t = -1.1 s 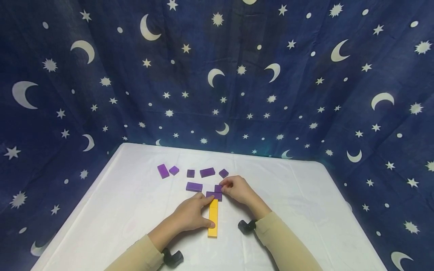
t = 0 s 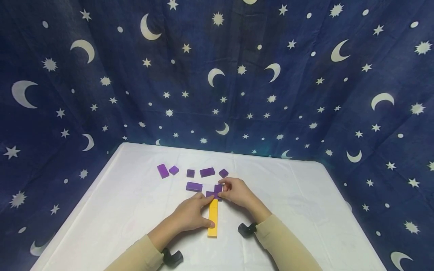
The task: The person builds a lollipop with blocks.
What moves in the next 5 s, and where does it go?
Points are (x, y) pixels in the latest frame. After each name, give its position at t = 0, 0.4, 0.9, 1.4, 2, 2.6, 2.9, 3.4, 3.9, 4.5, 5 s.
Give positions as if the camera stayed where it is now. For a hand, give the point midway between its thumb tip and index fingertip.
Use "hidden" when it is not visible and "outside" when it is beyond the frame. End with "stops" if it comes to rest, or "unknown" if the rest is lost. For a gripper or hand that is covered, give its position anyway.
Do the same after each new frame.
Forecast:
left hand: (216, 212) (216, 212) (216, 212) (215, 208) (207, 200) (189, 183) (179, 177) (173, 170) stops

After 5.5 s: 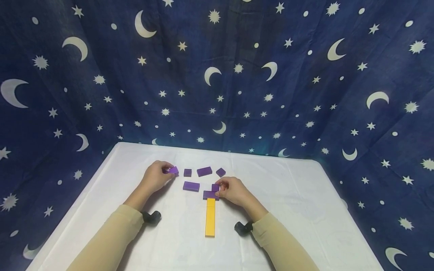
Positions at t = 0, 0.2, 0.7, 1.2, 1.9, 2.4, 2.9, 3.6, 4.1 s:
light purple square block: (174, 170) (178, 172) (191, 175) (200, 178) (205, 184) (206, 184) (207, 184) stops
left hand: (173, 172) (178, 172) (191, 176) (201, 180) (206, 185) stops

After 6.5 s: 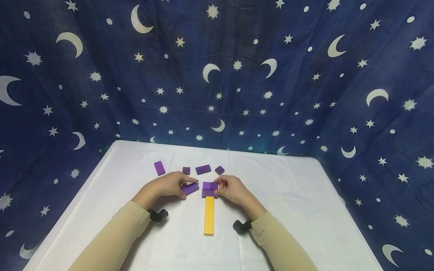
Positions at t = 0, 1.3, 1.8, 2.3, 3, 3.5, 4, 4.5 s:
purple rectangular block: (191, 189) (196, 183) stops
left hand: (192, 192) (196, 185) stops

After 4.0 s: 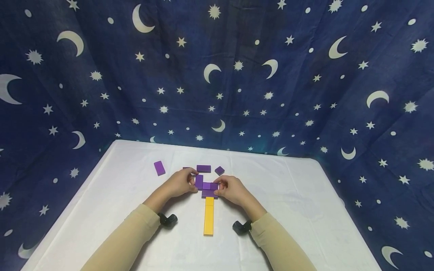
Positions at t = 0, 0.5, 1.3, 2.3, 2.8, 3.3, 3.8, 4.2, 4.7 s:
dark purple square block: (186, 169) (186, 169) (186, 169) (186, 169) (187, 172) (190, 171) (198, 173) (203, 174) (207, 175)
left hand: (199, 183) (199, 183) (199, 183) (187, 171) (187, 173) (189, 173) (199, 175) (204, 176) (208, 176)

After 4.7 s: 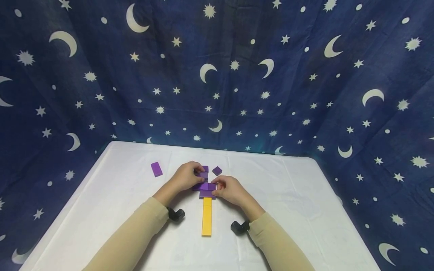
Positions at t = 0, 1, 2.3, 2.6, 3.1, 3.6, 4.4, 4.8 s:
left hand: (205, 177) (205, 180) (203, 177) (199, 180) (196, 183) stops

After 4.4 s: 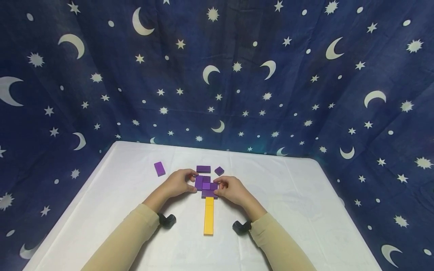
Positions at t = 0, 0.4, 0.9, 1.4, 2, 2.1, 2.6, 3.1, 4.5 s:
dark purple square block: (219, 171) (219, 171) (219, 171) (219, 171) (218, 171) (219, 171) (219, 173) (216, 176) (214, 180)
right hand: (215, 188) (216, 186) (220, 181) (223, 172) (221, 172) (222, 172) (222, 175) (219, 178) (217, 181)

